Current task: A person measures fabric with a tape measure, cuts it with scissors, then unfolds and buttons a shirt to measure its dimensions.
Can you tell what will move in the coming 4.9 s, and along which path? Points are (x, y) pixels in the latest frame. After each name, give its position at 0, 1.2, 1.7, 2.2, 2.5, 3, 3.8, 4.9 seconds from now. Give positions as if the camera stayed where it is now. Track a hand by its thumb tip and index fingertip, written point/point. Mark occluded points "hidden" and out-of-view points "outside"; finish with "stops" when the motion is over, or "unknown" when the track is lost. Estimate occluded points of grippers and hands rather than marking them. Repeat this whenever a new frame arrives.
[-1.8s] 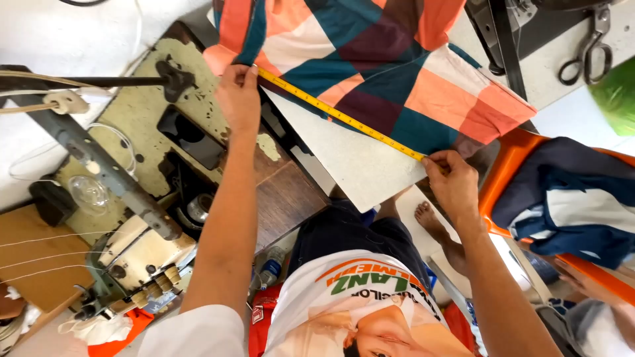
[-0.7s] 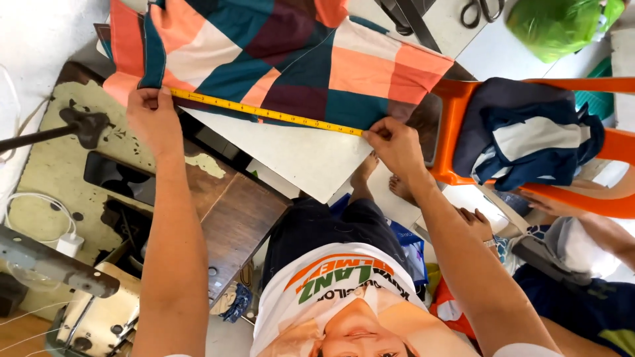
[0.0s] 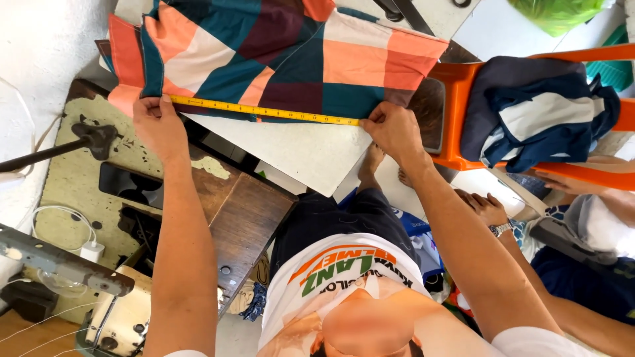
yellow tape measure: (265, 112) (280, 107) (278, 102) (274, 113) (262, 111) (264, 112) (261, 112) (270, 113)
orange tailor's chalk: hidden outside outside (379, 136) (367, 119) stops
left hand: (163, 97)/(160, 102) (368, 138)/(363, 120) (362, 134)/(357, 114) (339, 134)/(350, 123) (339, 136)/(348, 124) (340, 138)/(350, 123) (339, 138)/(349, 124) (349, 116)/(368, 100)
right hand: (362, 124)/(368, 124) outside unknown

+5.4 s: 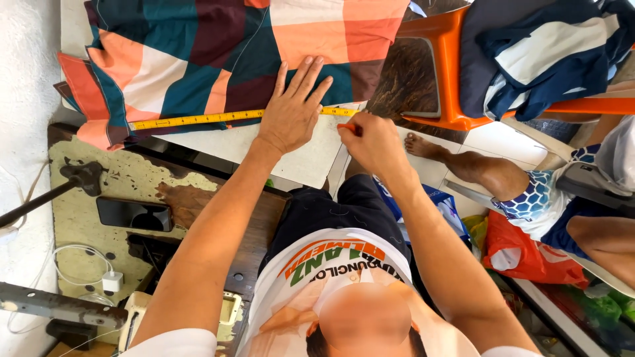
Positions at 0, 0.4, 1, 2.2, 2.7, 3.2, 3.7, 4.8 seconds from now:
yellow tape measure: (243, 115) (243, 116) (272, 107) (316, 105) (366, 119) (396, 129) (530, 3) outside
orange and teal checkered shirt: (228, 52) (228, 52) (228, 52) (228, 52) (228, 52) (228, 52) (228, 52) (212, 39)
orange tailor's chalk: (346, 129) (337, 127) (355, 200) (369, 148) (358, 173) (474, 152) outside outside
left hand: (320, 103)/(332, 76) (307, 129)/(306, 119) (267, 93)/(284, 90) (313, 98)/(305, 107) (356, 112)/(361, 129) (270, 60)/(276, 84) (373, 127)/(377, 128) (273, 29)/(245, 2)
right hand: (344, 128)/(351, 135) (332, 131)/(336, 130) (350, 201)/(352, 200) (367, 150)/(368, 150) (353, 177)/(351, 173) (484, 164)/(475, 166) outside outside

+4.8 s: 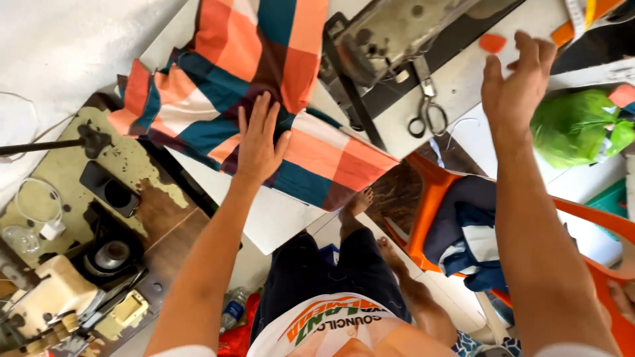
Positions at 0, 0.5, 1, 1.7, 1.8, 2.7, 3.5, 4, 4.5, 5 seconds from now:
orange and teal checkered shirt: (248, 107) (202, 90) (214, 95) (240, 114) (244, 116) (237, 140) (209, 170) (207, 141) (218, 136) (221, 136)
left hand: (289, 131)/(279, 105) (259, 113)/(281, 107) (273, 112)/(266, 107) (281, 105)/(277, 98) (280, 111)/(284, 96) (200, 162)/(208, 165) (192, 157)/(202, 171) (166, 102)/(168, 103) (163, 110)/(165, 114) (263, 152)/(269, 129)
right hand: (486, 60)/(508, 37) (309, 158)/(317, 140) (331, 205)/(340, 206) (424, 264)/(431, 256) (426, 259)/(432, 252) (417, 256)/(422, 255) (424, 261)/(430, 258) (425, 257)/(431, 255) (410, 254)/(418, 249) (409, 256)/(418, 256)

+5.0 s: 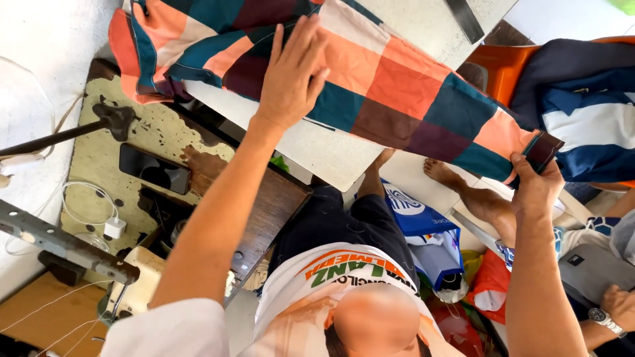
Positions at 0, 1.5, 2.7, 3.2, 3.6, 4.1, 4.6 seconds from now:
orange and teal checkered shirt: (283, 45) (292, 35) (289, 44) (278, 27) stops
left hand: (325, 65)/(325, 33) (190, 59)/(183, 81) (336, 120)/(334, 126) (354, 100)/(360, 71) (367, 51)/(380, 22) (373, 24)/(382, 4) (355, 101)/(366, 37)
right hand: (514, 153)/(525, 150) (520, 153)/(535, 139) (528, 150)/(541, 146) (531, 147)/(540, 145) (541, 143)/(540, 143) (531, 145)/(531, 150) (530, 138)/(534, 148)

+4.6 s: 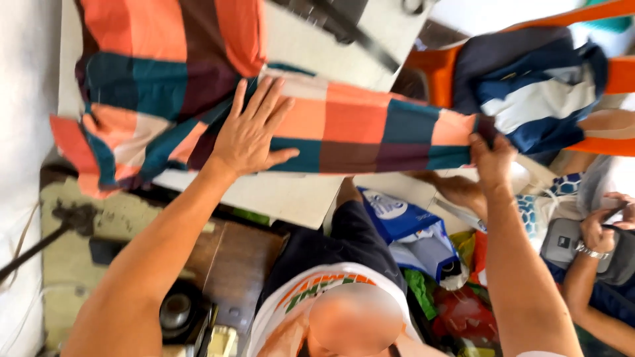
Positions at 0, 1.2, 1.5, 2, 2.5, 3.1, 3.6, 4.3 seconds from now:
metal scissors: hidden (317, 251) (313, 230) (317, 213) (318, 194) (321, 175) (323, 155) (327, 130)
left hand: (301, 152)/(295, 95) (301, 163)/(295, 101) (302, 165)/(295, 101) (304, 165)/(296, 101) (304, 163)/(296, 99) stops
right hand: (472, 135)/(478, 143) (308, 268)/(321, 286) (301, 244)/(304, 259) (299, 230)/(313, 244) (298, 215)/(313, 233) (299, 197)/(317, 222) (300, 173)/(314, 199) (305, 148)/(321, 171)

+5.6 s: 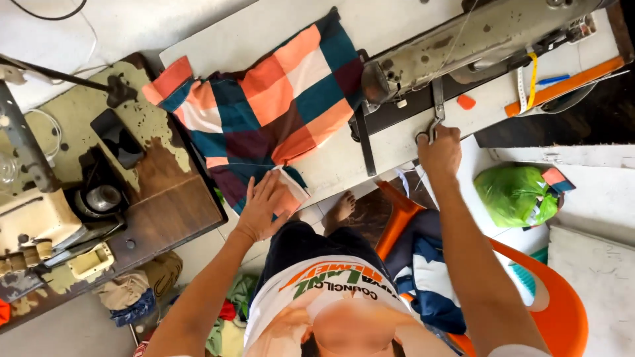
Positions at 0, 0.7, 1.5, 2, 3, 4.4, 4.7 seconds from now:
orange and teal checkered shirt: (253, 129) (251, 111) (284, 218) (342, 244) (448, 251) stops
navy and white shirt: (437, 278) (437, 278) (437, 278) (452, 281) (385, 303) (274, 151) (268, 147)
left hand: (290, 210)/(286, 186) (261, 143)/(259, 132) (331, 215)/(334, 210) (408, 266)/(408, 266) (363, 318)/(366, 307) (173, 140)/(171, 139) (192, 148)/(172, 144)
right hand: (418, 141)/(429, 133) (359, 206)/(369, 198) (335, 265)/(345, 208) (451, 285)/(479, 282) (371, 351)/(382, 331) (316, 156)/(318, 136) (342, 130)/(347, 115)

